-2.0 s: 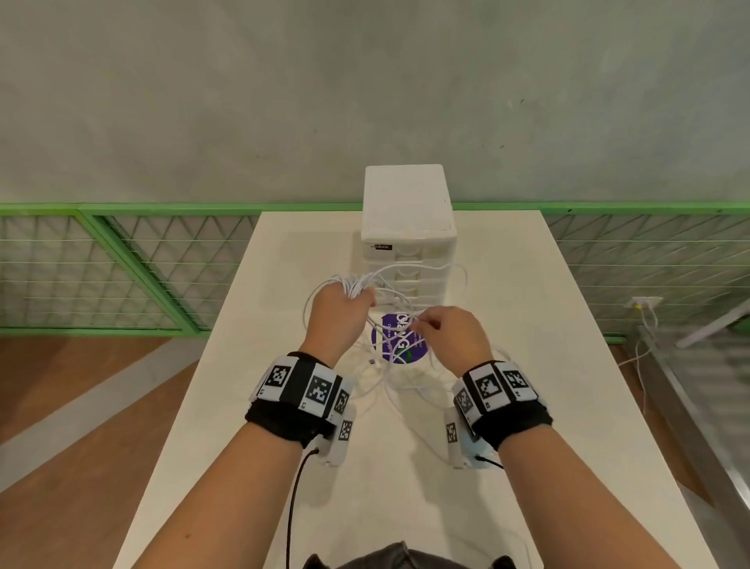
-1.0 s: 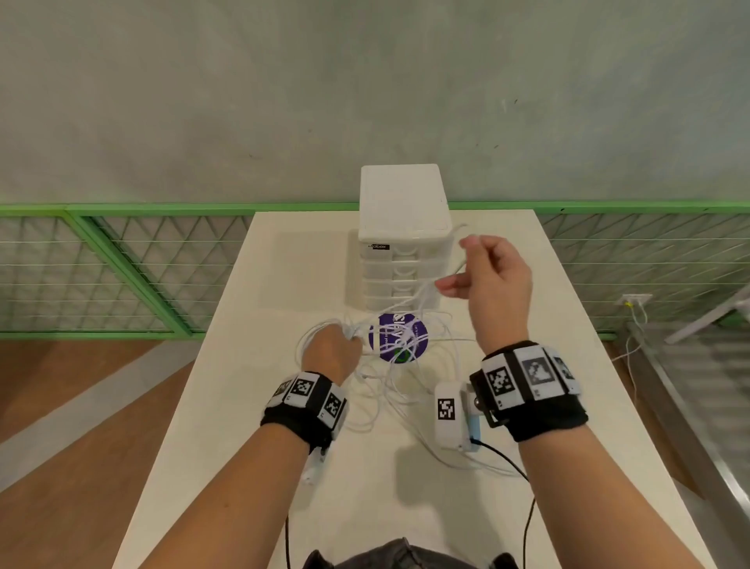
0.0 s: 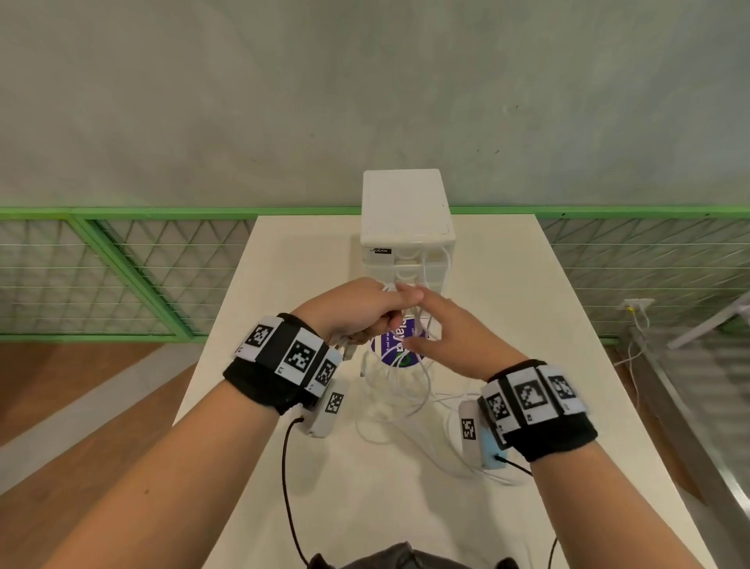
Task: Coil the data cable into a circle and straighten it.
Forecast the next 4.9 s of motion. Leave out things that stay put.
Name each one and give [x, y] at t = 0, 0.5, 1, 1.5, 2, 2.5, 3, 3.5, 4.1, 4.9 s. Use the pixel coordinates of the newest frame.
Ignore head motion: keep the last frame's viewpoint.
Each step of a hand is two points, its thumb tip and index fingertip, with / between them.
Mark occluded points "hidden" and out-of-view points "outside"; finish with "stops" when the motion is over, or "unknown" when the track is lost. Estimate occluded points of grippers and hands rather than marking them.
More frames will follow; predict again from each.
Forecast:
bunch of white data cables: [396, 334] [388, 262] [331, 231] [378, 302] [374, 295] [375, 311] [395, 305] [400, 290] [350, 242] [401, 256]
left hand: [422, 292]/[393, 326] [371, 184]/[391, 228] [366, 222]/[369, 226] [405, 302]/[375, 318] [379, 278]/[380, 303] [413, 310]/[385, 316] [427, 283]/[409, 310] [384, 210]/[413, 241] [392, 243]/[393, 257] [368, 195]/[398, 229]
right hand: [401, 333]/[395, 286] [381, 326]/[390, 346] [381, 324]/[393, 340] [437, 303]/[429, 313] [417, 288]/[406, 272] [408, 299]/[408, 269] [418, 296]/[405, 301] [399, 314]/[390, 326] [398, 324]/[375, 318] [406, 310]/[389, 312]

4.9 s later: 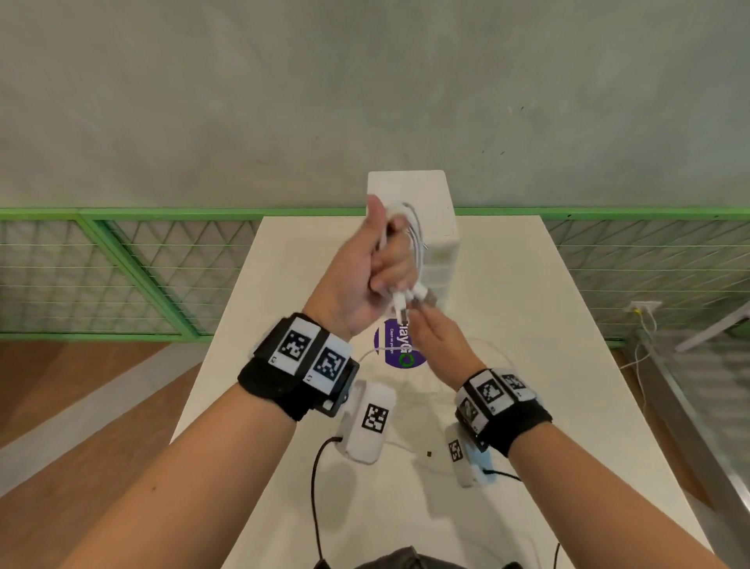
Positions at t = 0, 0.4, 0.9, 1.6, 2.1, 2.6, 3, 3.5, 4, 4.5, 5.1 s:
bunch of white data cables: [405, 258] [339, 229] [410, 290] [327, 223] [394, 294] [417, 294] [389, 293] [350, 268] [363, 287] [408, 312] [322, 225]
left hand: [373, 197]/[403, 230] [377, 221]/[378, 231] [427, 278]/[404, 309] [356, 207]/[357, 201] [390, 242]/[423, 285] [436, 270]/[448, 291] [395, 230]/[393, 266] [334, 216]/[361, 222] [392, 266]/[396, 291] [418, 268]/[436, 302] [286, 178]/[338, 187]
right hand: [410, 312]/[393, 314] [396, 342]/[376, 337] [454, 294]/[452, 300] [406, 358]/[404, 365] [435, 268]/[425, 265] [428, 286]/[413, 277] [404, 374]/[392, 379] [402, 367]/[393, 356] [384, 320]/[384, 330] [423, 275]/[411, 269] [397, 389]/[389, 398]

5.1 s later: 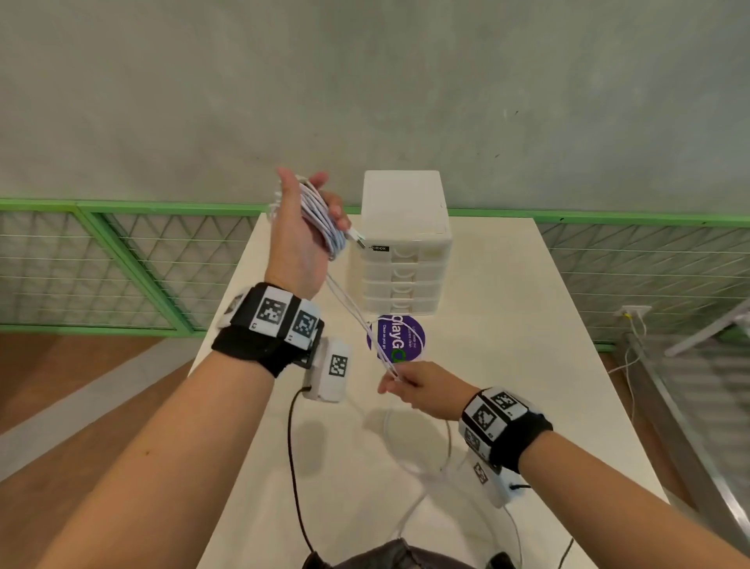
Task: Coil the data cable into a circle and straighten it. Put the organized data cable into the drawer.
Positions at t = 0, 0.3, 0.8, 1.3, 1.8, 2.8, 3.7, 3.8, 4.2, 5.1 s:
bunch of white data cables: [316, 218] [301, 245] [388, 309] [355, 242] [381, 317] [332, 226] [407, 323] [414, 323] [416, 323] [442, 300]
left hand: [282, 171]/[333, 181] [302, 206]/[332, 224] [388, 260]/[402, 329] [324, 193]/[368, 215] [417, 292]/[396, 333] [329, 176]/[335, 205] [424, 322]/[392, 345] [431, 322]/[398, 350] [435, 313]/[421, 330] [438, 253]/[456, 281]
right hand: [387, 381]/[378, 389] [406, 341]/[398, 357] [414, 297]/[406, 296] [388, 362]/[382, 372] [416, 312]/[407, 308] [395, 381]/[375, 360] [430, 272]/[404, 284] [436, 266]/[396, 287] [437, 278]/[408, 298] [449, 251]/[440, 270]

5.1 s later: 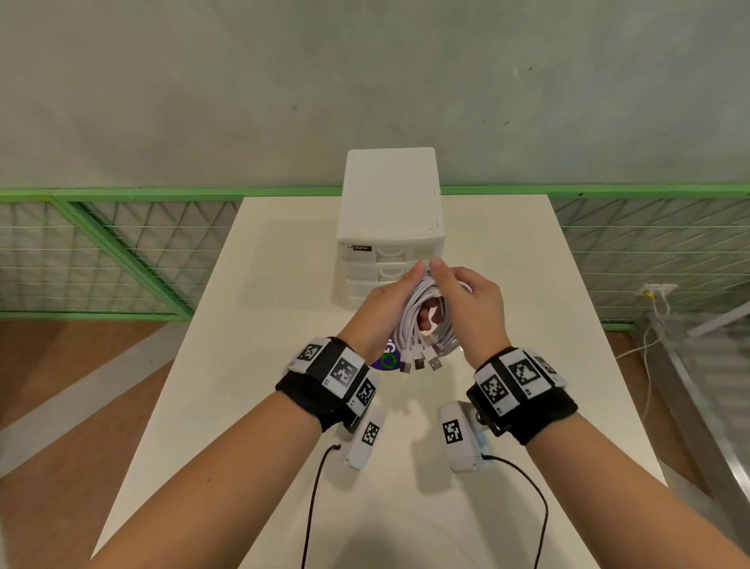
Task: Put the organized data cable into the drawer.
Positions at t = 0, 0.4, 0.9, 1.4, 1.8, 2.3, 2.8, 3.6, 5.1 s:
bunch of white data cables: [428, 317] [456, 277] [447, 278] [442, 279] [436, 283] [436, 286] [386, 321] stops
translucent plastic drawer: [361, 303] [361, 303] [388, 301] [388, 309] [388, 334] [387, 339] [382, 331] stops
left hand: [423, 261]/[446, 292] [392, 265]/[402, 288] [391, 306]/[398, 310] [392, 314]/[395, 315] [404, 364]/[397, 361] [398, 372]/[392, 377] [367, 342]/[362, 360] [399, 344]/[390, 316] [374, 213]/[338, 200]
right hand: [436, 259]/[426, 280] [462, 216]/[450, 229] [421, 223]/[439, 205] [423, 224]/[439, 206] [421, 224]/[441, 208] [422, 228]/[442, 215] [409, 285]/[409, 301] [406, 318]/[410, 300] [401, 352]/[406, 316]

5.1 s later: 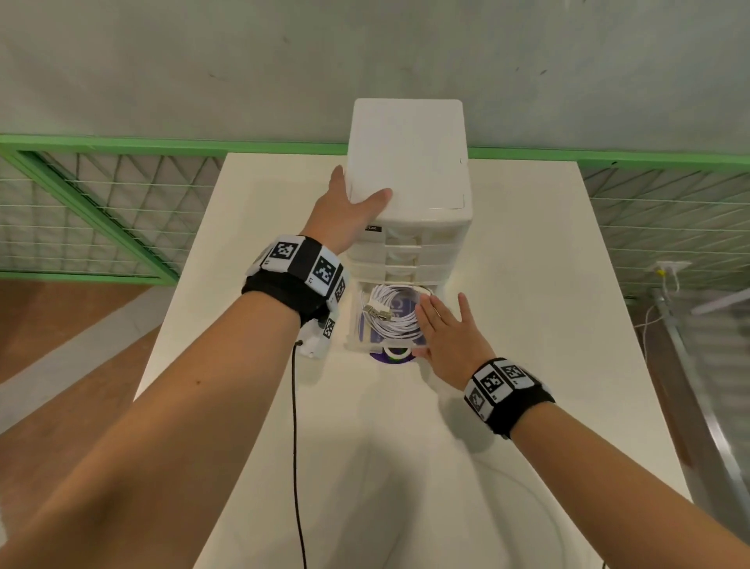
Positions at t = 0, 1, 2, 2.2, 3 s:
translucent plastic drawer: [394, 319] [389, 316] [391, 312] [392, 312] [397, 295]
left hand: [389, 187]/[343, 166] [388, 190]/[354, 175] stops
right hand: [412, 347]/[417, 304] [410, 344]/[392, 295] [415, 342]/[398, 300] [428, 350]/[410, 312] [426, 301]/[437, 302]

